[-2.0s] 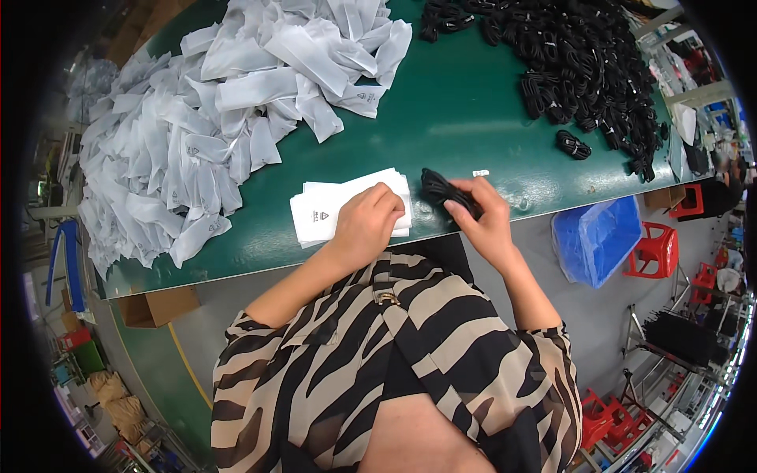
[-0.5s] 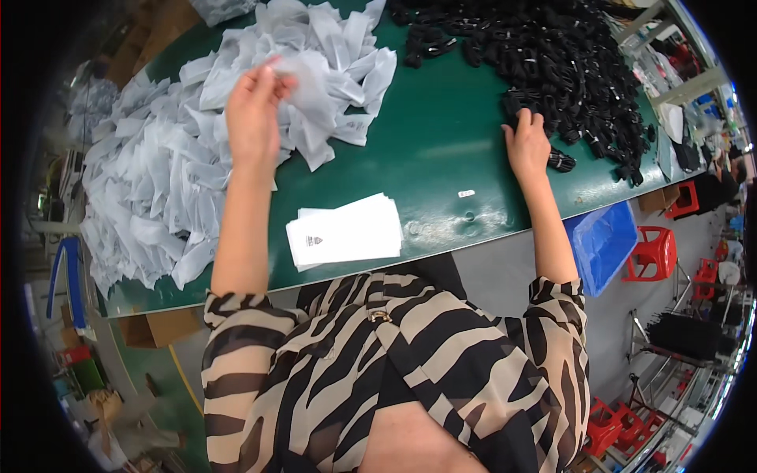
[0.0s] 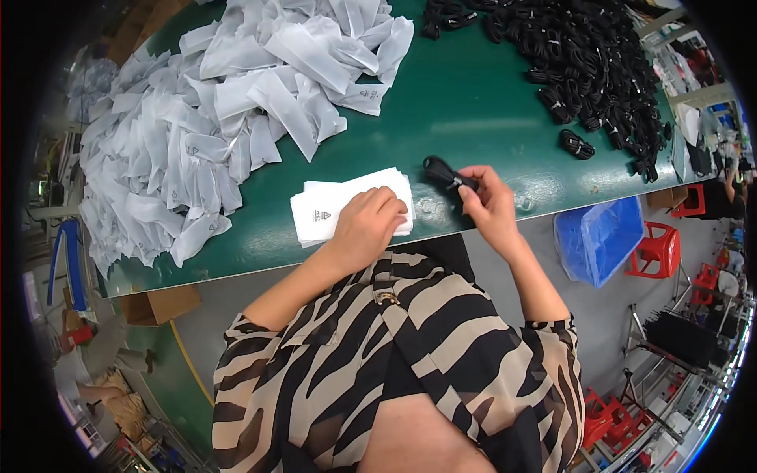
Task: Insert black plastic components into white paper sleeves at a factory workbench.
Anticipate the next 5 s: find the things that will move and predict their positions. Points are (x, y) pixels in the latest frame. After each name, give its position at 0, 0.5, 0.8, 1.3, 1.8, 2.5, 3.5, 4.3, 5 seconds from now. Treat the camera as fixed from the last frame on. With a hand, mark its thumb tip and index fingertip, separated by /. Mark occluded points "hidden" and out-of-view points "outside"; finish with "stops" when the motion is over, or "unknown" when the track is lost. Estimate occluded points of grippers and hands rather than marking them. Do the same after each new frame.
coiled black cable: (448, 176) (432, 221) (432, 226) (396, 167) hidden hidden hidden hidden hidden
coiled black cable: (576, 144) (576, 144) (576, 144) (576, 144) (535, 146) (423, 225) (431, 217) hidden hidden
white sleeve: (343, 209) (349, 209) (356, 212) (393, 172) (318, 89) stops
white sleeve: hidden hidden hidden (365, 211) (365, 211) (348, 208) (386, 202) (412, 178) (392, 97)
left hand: (402, 220)/(400, 210) (400, 214)/(398, 212) (408, 221)/(409, 218) (361, 143)/(364, 139) (392, 209)/(391, 195) (399, 213)/(397, 211) (406, 213)/(400, 211) (412, 139)/(413, 142) (407, 113)/(388, 62)
right hand: (459, 189)/(462, 175) (449, 214)/(443, 217) (439, 226)/(432, 217) (478, 178)/(482, 154) (544, 157)/(547, 143) (434, 226)/(430, 212) (429, 225)/(430, 208) (402, 193)/(402, 161) (407, 104)/(395, 85)

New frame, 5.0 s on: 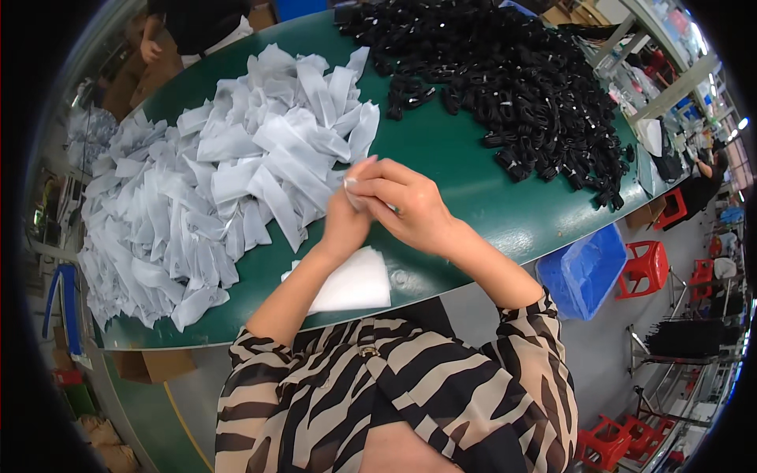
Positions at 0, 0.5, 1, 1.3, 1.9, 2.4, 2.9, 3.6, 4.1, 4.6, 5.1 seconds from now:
coiled black cable: hidden hidden hidden hidden (422, 242) (413, 282) (402, 282) hidden hidden hidden hidden
coiled black cable: hidden hidden hidden hidden (381, 159) (381, 159) (381, 159) (390, 162) (413, 278) (408, 292) (388, 285)
white sleeve: hidden hidden hidden hidden hidden hidden hidden (332, 283) (333, 283) (338, 287) (362, 290)
left hand: (376, 196)/(357, 151) (346, 201)/(360, 167) (347, 234)/(347, 195) (347, 277)/(343, 260) (382, 291)/(377, 282) (373, 279)/(371, 277) (379, 282)/(376, 280) (371, 282)/(367, 270) (373, 281)/(369, 281) (380, 290)/(378, 288) (365, 278)/(362, 277)
right hand: (373, 193)/(360, 179) (515, 98)/(532, 90) (464, 130)/(480, 111) (448, 158)/(463, 128) (433, 247)/(435, 240) (424, 279)/(419, 280) (398, 293)/(394, 271) (388, 175)/(397, 159) (425, 292)/(421, 268) (418, 301)/(404, 280) (393, 301)/(389, 286)

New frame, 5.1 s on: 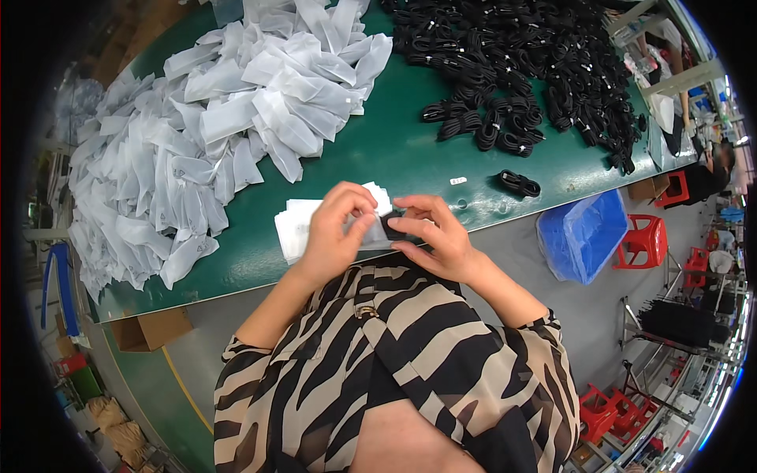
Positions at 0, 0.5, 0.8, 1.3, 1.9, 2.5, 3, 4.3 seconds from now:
coiled black cable: (394, 225) (386, 201) (395, 187) hidden hidden hidden hidden hidden
coiled black cable: (518, 183) (518, 183) (518, 183) (518, 183) (447, 202) (417, 239) (403, 230) hidden
white sleeve: (364, 231) (364, 214) (376, 205) (319, 122) (287, 129) (287, 129) (287, 129) hidden
white sleeve: hidden hidden hidden (334, 224) (329, 225) (335, 227) (373, 231) hidden
left hand: (368, 217)/(364, 216) (373, 195)/(371, 197) (376, 187)/(376, 190) (284, 90)/(282, 88) (384, 230)/(382, 224) (383, 233)/(383, 230) (385, 230)/(381, 225) (378, 223)/(374, 220)
right hand: (398, 243)/(395, 225) (384, 228)/(385, 211) (399, 206)/(400, 200) (481, 160)/(485, 150) (452, 212)/(453, 189) (419, 227)/(414, 237) (407, 241)/(407, 219) (430, 214)/(439, 198)

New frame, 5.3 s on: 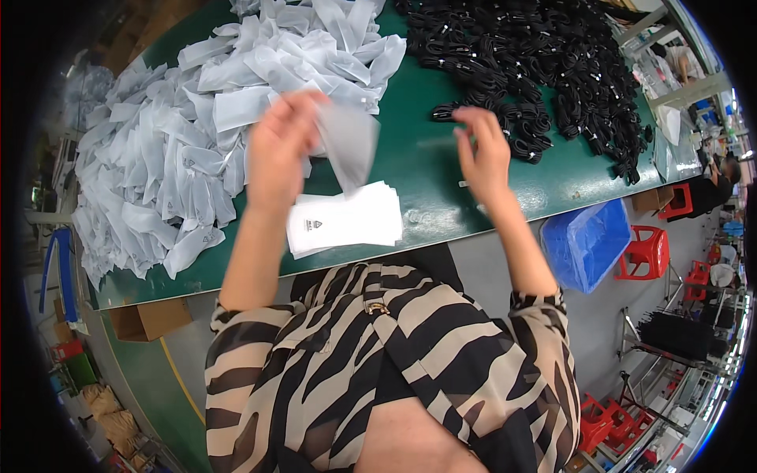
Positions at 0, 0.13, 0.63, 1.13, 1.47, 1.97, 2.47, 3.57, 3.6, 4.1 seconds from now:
coiled black cable: (450, 114) (452, 113) (434, 181) (420, 222) (423, 224) (408, 213) hidden hidden hidden hidden
coiled black cable: hidden hidden (500, 138) (500, 138) (500, 138) (500, 138) (505, 144) (418, 235) (418, 235) (416, 228)
white sleeve: (348, 142) (324, 96) (348, 113) (348, 113) (348, 113) (348, 113) hidden hidden hidden hidden
white sleeve: (345, 220) (345, 220) (337, 219) (338, 219) (349, 215) (386, 224) hidden hidden hidden hidden
left hand: (321, 120)/(327, 114) (292, 89)/(289, 72) (391, 222)/(386, 216) (383, 218)/(381, 215) (392, 223)/(392, 219) (399, 200)/(397, 200) (304, 110)/(299, 94) (386, 218)/(384, 216) (386, 219)/(385, 217) (373, 218)/(373, 215)
right hand: (461, 133)/(457, 117) (466, 119)/(463, 97) (435, 191)/(442, 169) (429, 230)/(430, 210) (416, 237)/(419, 213) (403, 225)/(413, 203) (489, 152)/(503, 138) (433, 244)/(430, 229) (433, 244)/(430, 229) (433, 243)/(433, 223)

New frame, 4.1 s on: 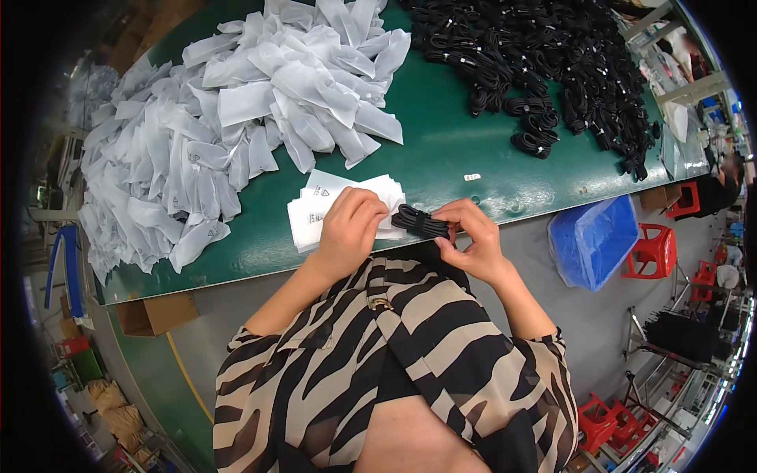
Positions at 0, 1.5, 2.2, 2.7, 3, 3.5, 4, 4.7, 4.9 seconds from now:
coiled black cable: (420, 222) (341, 84) hidden hidden hidden hidden hidden hidden hidden
coiled black cable: (531, 144) (531, 144) (512, 148) (431, 209) (420, 224) (405, 202) hidden hidden hidden
coiled black cable: hidden hidden hidden hidden hidden hidden (487, 98) (456, 169) (442, 184)
white sleeve: (343, 199) (323, 103) hidden hidden hidden hidden hidden hidden hidden
white sleeve: hidden (354, 211) (354, 211) (338, 214) (348, 210) (386, 224) hidden hidden hidden
white sleeve: hidden hidden hidden hidden hidden hidden (374, 205) (339, 213) (335, 214)
left hand: (376, 212)/(377, 210) (313, 71)/(320, 72) (364, 175)/(362, 160) (387, 211)/(385, 209) (392, 217)/(391, 214) (390, 194)/(389, 191) (366, 176)/(363, 155) (377, 215)/(371, 204) (388, 206)/(382, 199)
right hand: (438, 238)/(437, 218) (540, 147)/(540, 140) (517, 161)/(528, 151) (445, 225)/(452, 204) (431, 236)/(431, 215) (412, 217)/(414, 189) (468, 106)/(479, 97) (455, 174)/(472, 165) (439, 188)/(452, 179)

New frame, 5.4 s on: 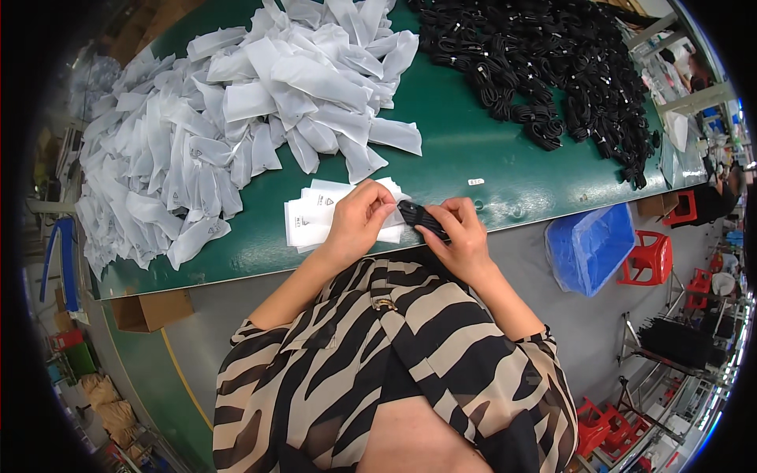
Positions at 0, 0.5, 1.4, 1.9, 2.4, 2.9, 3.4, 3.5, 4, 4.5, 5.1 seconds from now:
coiled black cable: hidden hidden (519, 145) (416, 222) (419, 234) (408, 237) (406, 229) (406, 223) hidden hidden hidden
coiled black cable: hidden hidden (553, 138) (553, 138) (553, 138) (553, 138) (553, 138) (553, 138) (553, 138) (556, 149) (418, 219)
white sleeve: (345, 206) (395, 223) hidden hidden hidden hidden hidden hidden hidden hidden hidden
white sleeve: hidden hidden (342, 216) (338, 207) (345, 217) (345, 208) (361, 223) (373, 228) (373, 179) (320, 67) (320, 67)
left hand: (390, 206)/(386, 205) (402, 211)/(398, 207) (381, 217)/(377, 213) (379, 212)/(380, 210) (385, 222)/(388, 219) (382, 226)/(382, 224) (382, 222)/(381, 221) (384, 222)/(383, 220) (344, 147)/(350, 141) (388, 217)/(388, 206) (383, 212)/(381, 209)
right hand: (424, 227)/(430, 208) (418, 232)/(423, 207) (519, 152)/(528, 147) (430, 218)/(426, 221) (430, 216)/(426, 241) (416, 237)/(412, 241) (412, 241)/(403, 219) (416, 233)/(408, 211) (437, 191)/(443, 165) (550, 147)/(564, 144) (428, 225)/(420, 209)

